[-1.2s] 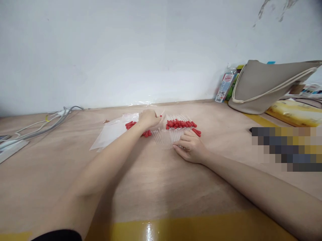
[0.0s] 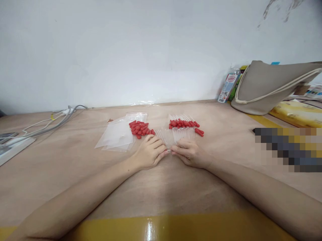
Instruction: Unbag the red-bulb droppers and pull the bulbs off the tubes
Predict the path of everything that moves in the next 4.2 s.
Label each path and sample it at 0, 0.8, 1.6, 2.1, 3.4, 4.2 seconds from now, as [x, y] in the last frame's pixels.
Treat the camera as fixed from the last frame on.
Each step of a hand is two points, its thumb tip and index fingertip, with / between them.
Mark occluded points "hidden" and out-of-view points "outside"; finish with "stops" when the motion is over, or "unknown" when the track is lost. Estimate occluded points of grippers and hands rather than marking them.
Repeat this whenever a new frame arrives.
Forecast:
red rubber dropper bulb: [156, 144] [150, 141] [133, 115] [134, 117] hidden hidden
clear dropper tube: [170, 152] [174, 142] [173, 137] hidden hidden hidden
red rubber dropper bulb: [171, 124] [171, 124] [171, 124] [171, 124] [156, 142] [164, 149]
clear dropper tube: hidden hidden hidden hidden [167, 138] [170, 149]
left hand: [167, 152]/[165, 152] [151, 142]/[151, 147] [136, 117]/[134, 117] [136, 115]/[134, 119] [152, 146]/[155, 142] [166, 150]/[165, 151]
right hand: [174, 153]/[172, 152] [180, 144]/[176, 143] [169, 141]/[171, 137] [169, 142]/[172, 138] [173, 140]/[173, 128] [173, 149]/[173, 150]

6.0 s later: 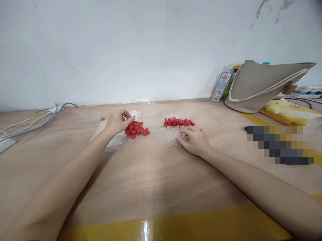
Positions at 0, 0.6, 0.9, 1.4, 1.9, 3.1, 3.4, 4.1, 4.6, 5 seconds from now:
red rubber dropper bulb: [166, 123] [166, 123] [166, 121] [165, 123] [152, 138] [161, 149] [161, 150] [158, 153] [134, 116] [123, 113]
clear dropper tube: hidden hidden hidden hidden [164, 130] [166, 149] [166, 150] [165, 153] [178, 128] [177, 135]
left hand: [134, 118]/[129, 118] [163, 122]/[162, 120] [167, 124]/[167, 121] [164, 119]/[163, 117] [149, 140]/[150, 138] [163, 151]/[161, 151] [163, 152]/[159, 154] [156, 153]/[154, 157] [134, 118]/[137, 117] [131, 116]/[127, 114]
right hand: [177, 137]/[180, 133] [181, 135]/[179, 133] [183, 134]/[179, 133] [182, 135]/[179, 133] [175, 140]/[175, 125] [168, 150]/[167, 149] [168, 150]/[168, 150] [172, 152]/[169, 150] [182, 131]/[177, 129] [175, 137]/[174, 132]

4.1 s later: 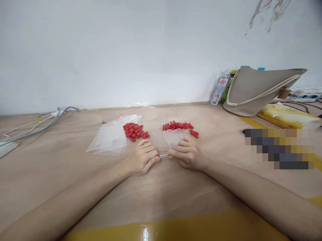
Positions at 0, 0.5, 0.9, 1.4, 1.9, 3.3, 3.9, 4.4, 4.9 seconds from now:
red rubber dropper bulb: [158, 156] [134, 119] [124, 117] hidden hidden hidden hidden hidden hidden
clear dropper tube: [165, 156] [177, 131] [177, 138] hidden hidden hidden hidden hidden hidden
red rubber dropper bulb: hidden hidden [164, 127] [164, 127] [166, 125] [171, 145] [181, 138] [195, 127] [197, 129]
clear dropper tube: hidden hidden hidden hidden hidden [163, 145] [150, 143] [152, 134] [154, 138]
left hand: [156, 156]/[154, 160] [134, 122]/[138, 120] [131, 119]/[128, 118] [131, 115]/[128, 120] [171, 127]/[171, 123] [159, 144]/[164, 142] [148, 147]/[150, 148] [146, 140]/[153, 134] [154, 140]/[157, 139]
right hand: [172, 155]/[169, 153] [182, 135]/[176, 132] [175, 140]/[174, 135] [171, 143]/[173, 136] [176, 137]/[177, 139] [169, 146]/[168, 142] [180, 139]/[178, 139] [198, 126]/[198, 127] [198, 127]/[198, 128]

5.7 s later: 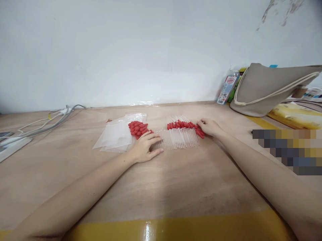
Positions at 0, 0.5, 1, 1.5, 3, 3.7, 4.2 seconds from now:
red rubber dropper bulb: [198, 125] [201, 122] [176, 141] [176, 144] [204, 122] [200, 128] hidden
clear dropper tube: hidden [201, 110] [169, 141] [170, 144] [159, 130] [157, 139] hidden
left hand: [162, 151]/[164, 140] [159, 143]/[162, 133] [167, 140]/[169, 138] [166, 144]/[166, 145] [151, 137]/[158, 129] [162, 149]/[162, 142] [162, 149]/[166, 141]
right hand: [197, 122]/[198, 127] [198, 116]/[202, 111] [175, 140]/[173, 137] [177, 145]/[176, 144] [203, 124]/[202, 123] [200, 124]/[200, 124] [178, 122]/[183, 122]

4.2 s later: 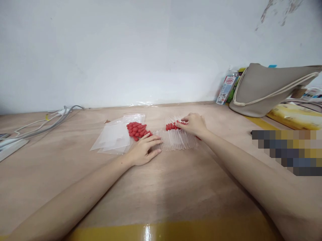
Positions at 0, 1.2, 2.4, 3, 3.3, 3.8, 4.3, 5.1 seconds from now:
red rubber dropper bulb: [179, 123] [172, 145] hidden [201, 123] [200, 126] hidden hidden hidden
clear dropper tube: hidden [166, 145] [163, 148] [157, 131] [156, 138] hidden hidden hidden
red rubber dropper bulb: hidden hidden hidden hidden hidden hidden [185, 124] [173, 143]
left hand: [160, 150]/[165, 142] [165, 145]/[168, 142] [160, 149]/[159, 147] [152, 135]/[156, 133] [158, 142]/[159, 140] [159, 148]/[159, 141] [158, 147]/[161, 141] [165, 144]/[164, 142]
right hand: [177, 123]/[182, 123] [170, 148]/[166, 141] [187, 146]/[178, 143] [201, 126]/[200, 124] [200, 125]/[199, 126] [192, 124]/[193, 122] [184, 122]/[185, 124] [176, 148]/[173, 141]

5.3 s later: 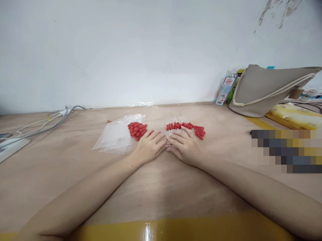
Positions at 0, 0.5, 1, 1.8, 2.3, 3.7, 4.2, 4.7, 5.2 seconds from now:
red rubber dropper bulb: [171, 145] [172, 150] [188, 133] [202, 124] [200, 127] [200, 127] [200, 127] [200, 127] hidden
clear dropper tube: [167, 145] [168, 150] [157, 138] [157, 136] hidden hidden hidden hidden hidden
red rubber dropper bulb: hidden hidden hidden hidden hidden [176, 145] [171, 148] [173, 152] [206, 121]
clear dropper tube: hidden hidden hidden hidden hidden [166, 145] [167, 148] [168, 151] [156, 129]
left hand: [166, 145]/[166, 142] [168, 150]/[168, 147] [152, 141]/[152, 141] [157, 138]/[159, 137] [159, 153]/[162, 139] [162, 146]/[165, 143] [167, 148]/[170, 145] [165, 153]/[167, 151] [151, 136]/[156, 127]
right hand: [170, 148]/[166, 141] [172, 151]/[168, 149] [189, 134]/[185, 130] [201, 126]/[198, 125] [200, 123]/[198, 123] [175, 146]/[175, 142] [173, 148]/[171, 147] [175, 154]/[170, 152] [198, 122]/[200, 117]

